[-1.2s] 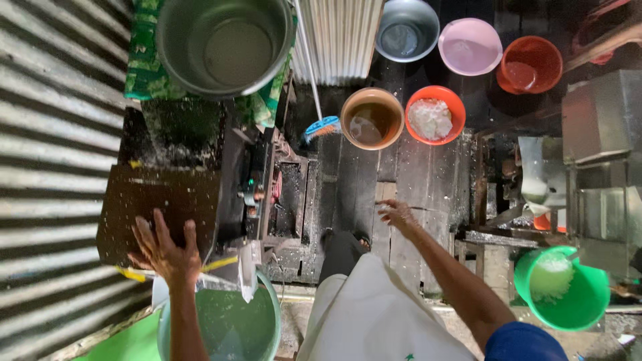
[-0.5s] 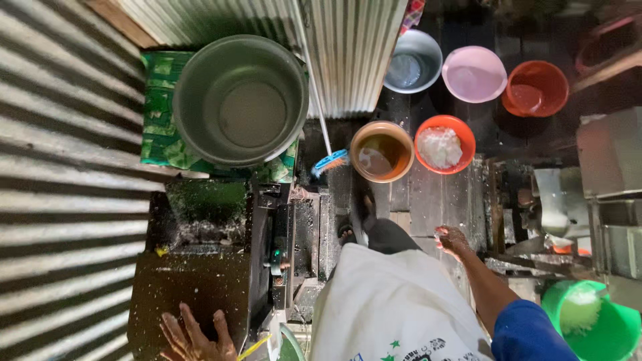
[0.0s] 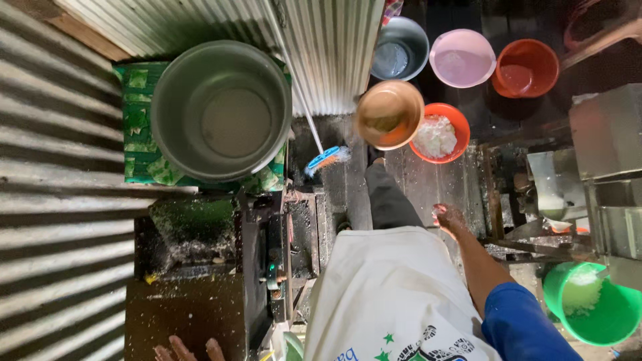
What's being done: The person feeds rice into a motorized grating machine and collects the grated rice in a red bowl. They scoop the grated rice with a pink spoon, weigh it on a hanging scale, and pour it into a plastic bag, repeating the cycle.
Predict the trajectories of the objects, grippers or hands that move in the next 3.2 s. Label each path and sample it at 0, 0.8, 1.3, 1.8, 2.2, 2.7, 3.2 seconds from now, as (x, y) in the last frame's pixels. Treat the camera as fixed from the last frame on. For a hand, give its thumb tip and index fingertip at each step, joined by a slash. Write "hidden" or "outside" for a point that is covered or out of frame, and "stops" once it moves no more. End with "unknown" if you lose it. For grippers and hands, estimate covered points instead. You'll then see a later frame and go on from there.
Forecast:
tan plastic basin: (389, 114) (389, 114) (389, 114) (373, 116) (382, 124) (404, 56) (398, 34)
left hand: (205, 333)/(169, 332) (187, 344)/outside (355, 208)/(323, 206) (359, 201)/(335, 189) (357, 213)/(333, 201) (361, 201)/(336, 191) (374, 205)/(345, 196)
right hand: (430, 212)/(425, 199) (441, 162)/(436, 157) (421, 142)/(425, 130) (377, 132)/(391, 123) (405, 135)/(407, 137) (410, 77)/(404, 83) (384, 169)/(384, 169)

